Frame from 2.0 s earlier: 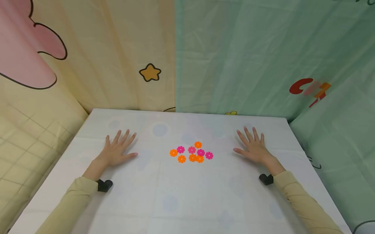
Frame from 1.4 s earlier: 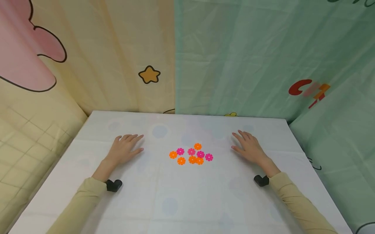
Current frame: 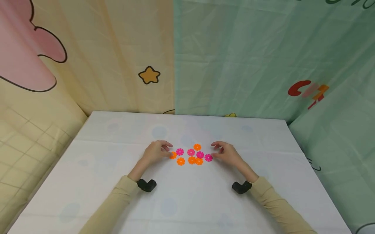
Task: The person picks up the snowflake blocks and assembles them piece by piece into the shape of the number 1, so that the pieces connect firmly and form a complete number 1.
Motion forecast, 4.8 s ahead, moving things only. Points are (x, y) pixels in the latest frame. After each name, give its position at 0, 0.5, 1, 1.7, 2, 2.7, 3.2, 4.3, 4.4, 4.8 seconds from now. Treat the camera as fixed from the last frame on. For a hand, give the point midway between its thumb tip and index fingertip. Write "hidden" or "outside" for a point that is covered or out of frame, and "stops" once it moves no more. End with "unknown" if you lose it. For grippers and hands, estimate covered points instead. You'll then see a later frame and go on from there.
orange snowflake block: (173, 155) (173, 155) (173, 155) (173, 155) (173, 155) (176, 150) (181, 143) (186, 143) stops
pink snowflake block: (209, 157) (209, 157) (209, 157) (209, 157) (208, 156) (205, 148) (199, 140) (193, 140) stops
left hand: (170, 151) (172, 156) (172, 156) (172, 155) (173, 155) (173, 149) (178, 142) (184, 143) stops
right hand: (211, 151) (208, 156) (208, 158) (207, 158) (207, 157) (204, 148) (199, 140) (194, 140) stops

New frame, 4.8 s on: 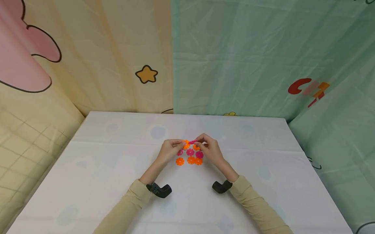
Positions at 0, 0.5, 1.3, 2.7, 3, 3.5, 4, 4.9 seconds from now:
orange snowflake block: (186, 144) (186, 144) (186, 144) (181, 150) stops
pink snowflake block: (192, 142) (192, 142) (191, 141) (185, 143) (184, 143) (183, 143) (182, 144) (187, 145)
pink snowflake block: (199, 155) (199, 155) (199, 155) (199, 155) (199, 155) (199, 154) (199, 154) (198, 141)
right hand: (194, 143) (193, 144) (192, 143) (198, 150) (199, 154) (198, 156) (198, 154) (197, 140)

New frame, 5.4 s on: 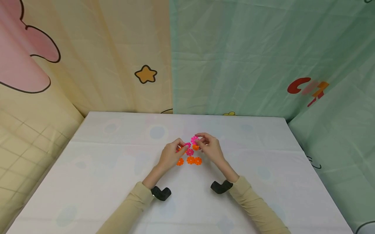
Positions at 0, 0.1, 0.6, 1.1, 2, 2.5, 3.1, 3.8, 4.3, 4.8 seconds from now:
pink snowflake block: (187, 145) (187, 145) (188, 145) (187, 146) (187, 147) (182, 149) (175, 149) (176, 150) stops
pink snowflake block: (195, 140) (194, 140) (193, 141) (191, 143) (191, 146) (188, 147) (181, 146) (182, 147) stops
right hand: (194, 139) (193, 139) (193, 141) (191, 143) (192, 143) (193, 146) (201, 156) (197, 161) (199, 162) (201, 158)

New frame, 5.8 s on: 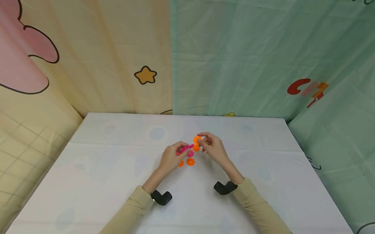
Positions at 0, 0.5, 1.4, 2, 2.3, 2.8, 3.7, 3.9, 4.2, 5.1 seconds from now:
pink snowflake block: (184, 150) (184, 150) (183, 148) (183, 147) (183, 146) (180, 147) (177, 149) (175, 149) hidden hidden
pink snowflake block: (190, 147) (191, 146) (190, 145) (190, 144) (189, 143) (186, 145) (182, 145) (180, 145) stops
orange snowflake block: (197, 140) (196, 140) (196, 141) (195, 140) (194, 140) (193, 142) (188, 142) (187, 141) (184, 140) (184, 142)
left hand: (189, 150) (189, 149) (190, 148) (190, 147) (189, 147) (186, 146) (185, 145) (184, 144) (182, 144) (180, 144)
right hand: (196, 139) (195, 139) (195, 138) (194, 137) (193, 138) (193, 139) (192, 138) (193, 139) (196, 140) (195, 147)

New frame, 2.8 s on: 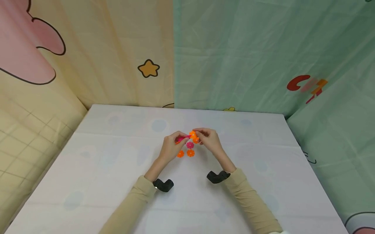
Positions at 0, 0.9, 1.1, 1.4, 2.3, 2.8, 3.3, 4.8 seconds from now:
pink snowflake block: (187, 137) (183, 137) (181, 137) (179, 136) (179, 137) (179, 138) (180, 139) hidden
orange snowflake block: (193, 135) (189, 135) (188, 134) (185, 133) (184, 135) (184, 136) (184, 135) (187, 138)
right hand: (193, 132) (192, 131) (194, 132) (197, 133) (195, 140) (196, 141) (197, 138) (190, 133)

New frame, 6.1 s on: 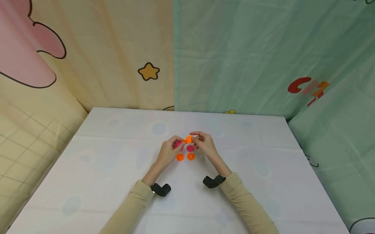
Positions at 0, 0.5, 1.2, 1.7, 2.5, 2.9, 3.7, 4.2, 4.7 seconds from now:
pink snowflake block: (178, 143) (179, 146) (174, 145) stops
orange snowflake block: (186, 141) (184, 143) (178, 141) (174, 141) (177, 141) stops
orange snowflake block: (190, 139) (189, 141) (184, 138) (180, 139) (183, 137) stops
orange snowflake block: (191, 157) (191, 157) (191, 157) (191, 157) (191, 157) (191, 157) (191, 156) (192, 152) (193, 138)
right hand: (190, 137) (189, 139) (193, 140) (191, 147) (190, 150) (190, 151) (188, 156) (190, 150) (192, 137)

